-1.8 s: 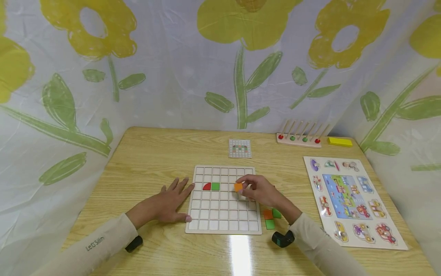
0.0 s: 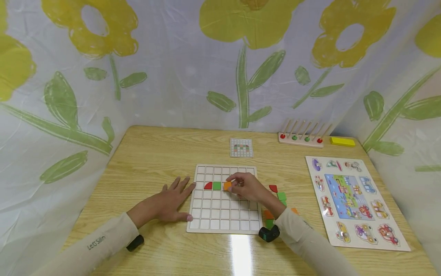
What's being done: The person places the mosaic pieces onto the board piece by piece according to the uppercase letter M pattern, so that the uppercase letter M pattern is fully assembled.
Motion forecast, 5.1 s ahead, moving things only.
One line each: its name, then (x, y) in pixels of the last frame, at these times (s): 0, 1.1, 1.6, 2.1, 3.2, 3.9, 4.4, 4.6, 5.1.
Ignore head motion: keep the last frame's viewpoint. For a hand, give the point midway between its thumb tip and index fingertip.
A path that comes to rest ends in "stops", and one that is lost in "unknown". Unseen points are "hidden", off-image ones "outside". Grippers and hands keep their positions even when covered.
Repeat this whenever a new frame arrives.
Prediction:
right hand: (223, 185) (220, 186) (220, 186) (223, 183) (265, 188) (275, 195) stops

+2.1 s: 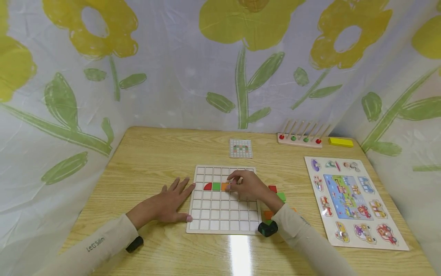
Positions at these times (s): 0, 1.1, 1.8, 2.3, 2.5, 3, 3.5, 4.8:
green square tile: (281, 197) (281, 197) (281, 197) (281, 196) (281, 195) (281, 195) (282, 192) (274, 189)
right hand: (223, 183) (265, 188) (275, 195) (273, 195) (272, 194) (271, 195) (271, 191) (265, 188)

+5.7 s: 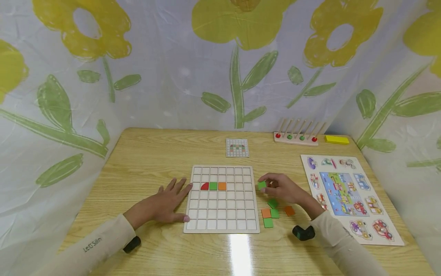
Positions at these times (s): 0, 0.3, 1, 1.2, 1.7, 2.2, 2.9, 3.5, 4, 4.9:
green square tile: (261, 186) (256, 186) (247, 184) (244, 185) (240, 183) (236, 184) (232, 185) stops
right hand: (254, 185) (248, 187) (240, 184) (237, 185) (234, 183) (230, 184) (226, 185) stops

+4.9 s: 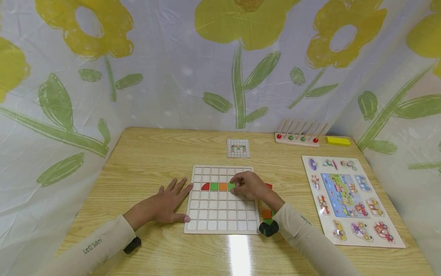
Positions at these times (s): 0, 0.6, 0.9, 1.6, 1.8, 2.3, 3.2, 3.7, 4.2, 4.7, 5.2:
right hand: (225, 187) (225, 187) (225, 187) (234, 179) (241, 176) (254, 178) (261, 185) (261, 187) (260, 186) stops

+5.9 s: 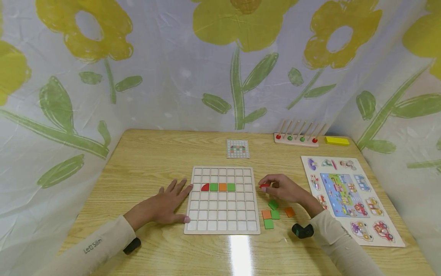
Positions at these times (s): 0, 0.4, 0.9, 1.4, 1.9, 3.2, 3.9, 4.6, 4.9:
red quarter-circle tile: (265, 186) (263, 185) (260, 185) (257, 185) (253, 185) (243, 185) (240, 185) stops
right hand: (254, 186) (252, 187) (250, 187) (248, 186) (245, 186) (235, 186) (232, 185) (234, 189) (235, 188)

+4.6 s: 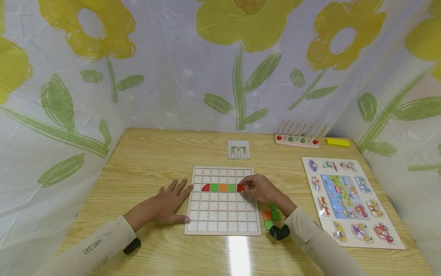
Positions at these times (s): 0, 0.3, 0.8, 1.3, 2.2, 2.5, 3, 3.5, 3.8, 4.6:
right hand: (234, 189) (235, 189) (236, 189) (236, 189) (256, 194) (263, 201) (266, 203) (266, 203) (266, 204) (266, 198)

